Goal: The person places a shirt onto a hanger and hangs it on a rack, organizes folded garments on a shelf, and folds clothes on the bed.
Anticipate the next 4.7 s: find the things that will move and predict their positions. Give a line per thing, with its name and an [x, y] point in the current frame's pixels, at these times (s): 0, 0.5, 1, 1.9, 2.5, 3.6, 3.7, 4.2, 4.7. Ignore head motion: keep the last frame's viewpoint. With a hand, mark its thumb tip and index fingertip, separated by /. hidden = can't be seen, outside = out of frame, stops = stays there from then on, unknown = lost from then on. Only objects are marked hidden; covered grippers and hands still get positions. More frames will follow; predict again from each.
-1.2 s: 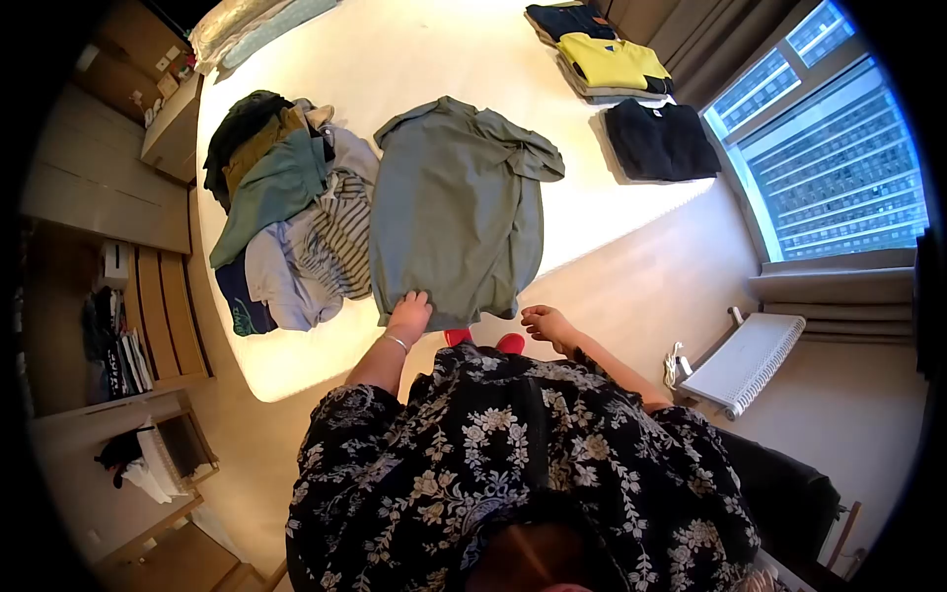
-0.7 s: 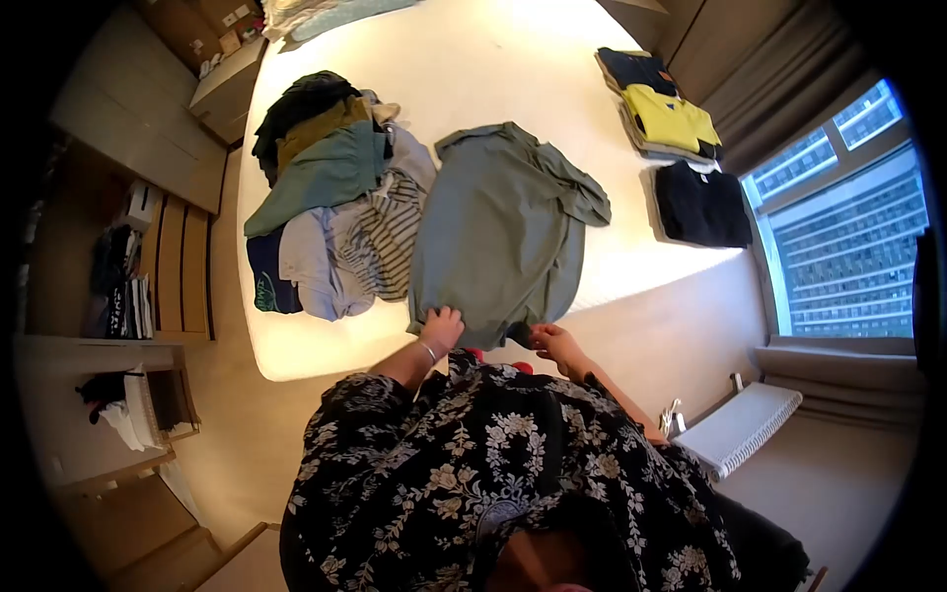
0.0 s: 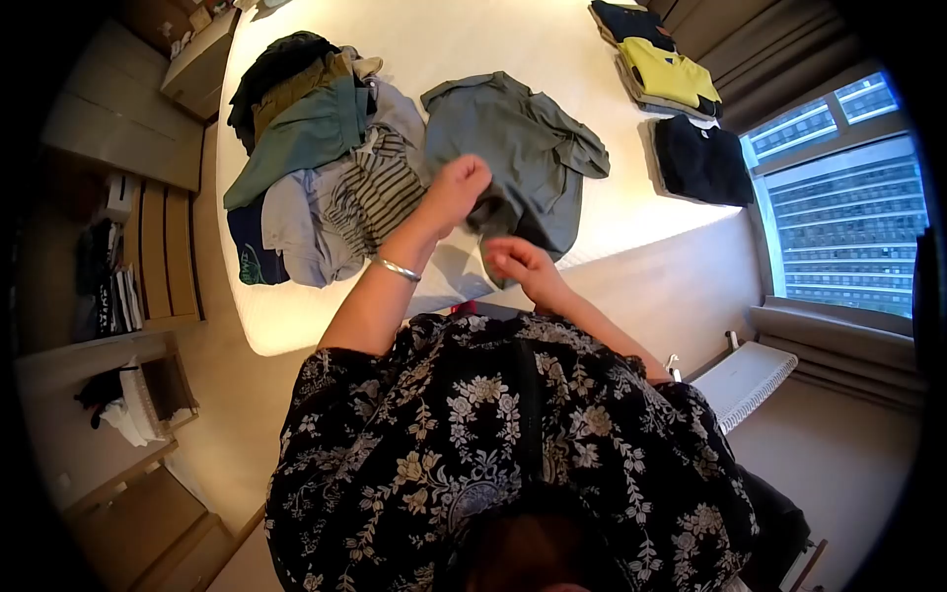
olive green T-shirt: [515, 163] [524, 150] [518, 152] [620, 128] [634, 209] [648, 198] [659, 190] [633, 129] [556, 144]
left hand: [488, 175]/[487, 182] [524, 161]/[526, 165] [520, 181]/[527, 185] [622, 223]/[628, 193] [504, 58]/[494, 45] [479, 81]/[513, 72] [466, 61]/[489, 53] [299, 67]/[356, 25] [326, 129]/[326, 125]
right hand: [500, 256]/[491, 242] [508, 216]/[517, 195] [501, 201]/[491, 195] [638, 13]/outside [705, 117]/[687, 97] [752, 241]/[735, 212] [774, 216]/[751, 180] [798, 139]/[784, 113] [739, 111]/[723, 104]

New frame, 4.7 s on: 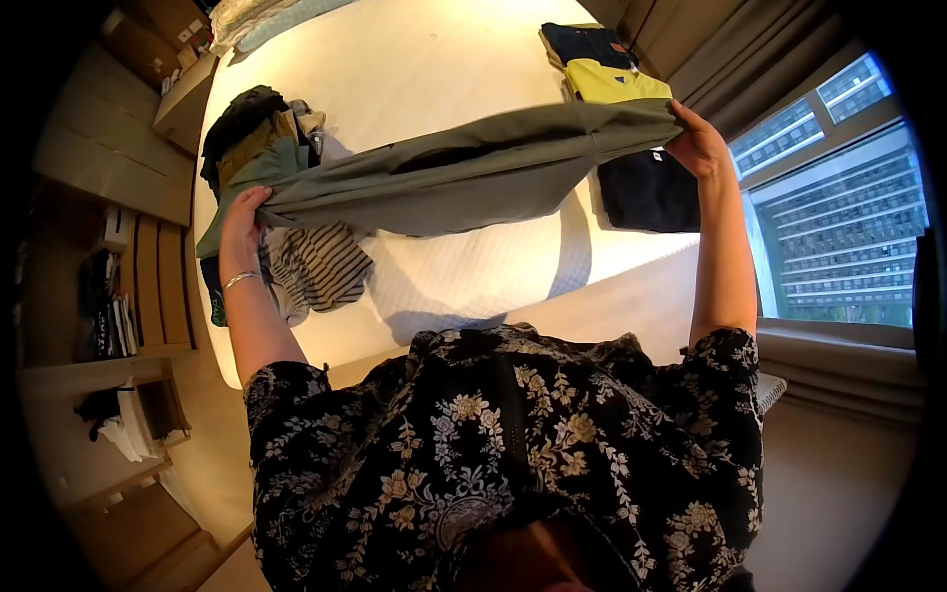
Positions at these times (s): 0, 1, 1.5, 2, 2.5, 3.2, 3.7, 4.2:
olive green T-shirt: [466, 175] [461, 241] [467, 250] [467, 204] [482, 132] [460, 47] [475, 109] [523, 267]
left hand: [266, 184]/[269, 179] [428, 250]/[422, 245] [434, 241]/[419, 238] [372, 159]/[370, 168] [378, 84]/[339, 82] [389, 93]/[379, 83] outside [214, 268]/[171, 244]
right hand: [674, 100]/[657, 97] [517, 235]/[519, 213] [496, 190]/[500, 186] [550, 158]/[551, 149] [627, 10]/[623, 2] [539, 76]/[542, 71] outside [799, 221]/[779, 210]

